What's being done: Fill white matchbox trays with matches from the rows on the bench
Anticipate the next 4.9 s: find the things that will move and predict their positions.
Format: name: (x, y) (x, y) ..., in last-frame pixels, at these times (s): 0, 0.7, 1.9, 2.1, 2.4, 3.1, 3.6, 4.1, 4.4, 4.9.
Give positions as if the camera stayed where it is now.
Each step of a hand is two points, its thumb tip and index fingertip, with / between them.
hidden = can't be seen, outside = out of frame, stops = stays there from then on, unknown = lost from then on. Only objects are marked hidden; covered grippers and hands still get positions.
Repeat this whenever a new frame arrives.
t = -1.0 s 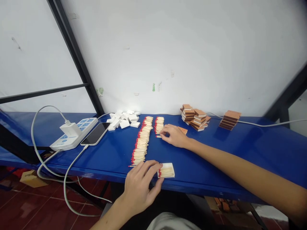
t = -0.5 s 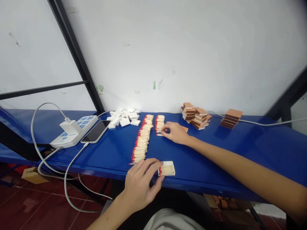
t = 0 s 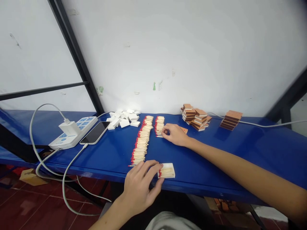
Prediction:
right hand: (164, 133)/(164, 135) (165, 134)/(164, 136) (164, 130)/(164, 132) (167, 130)/(165, 129) (167, 130)/(166, 130) (168, 130)/(168, 132) (168, 130)/(166, 131) (167, 130)/(163, 131) (166, 131)/(163, 132) (162, 132)/(162, 134)

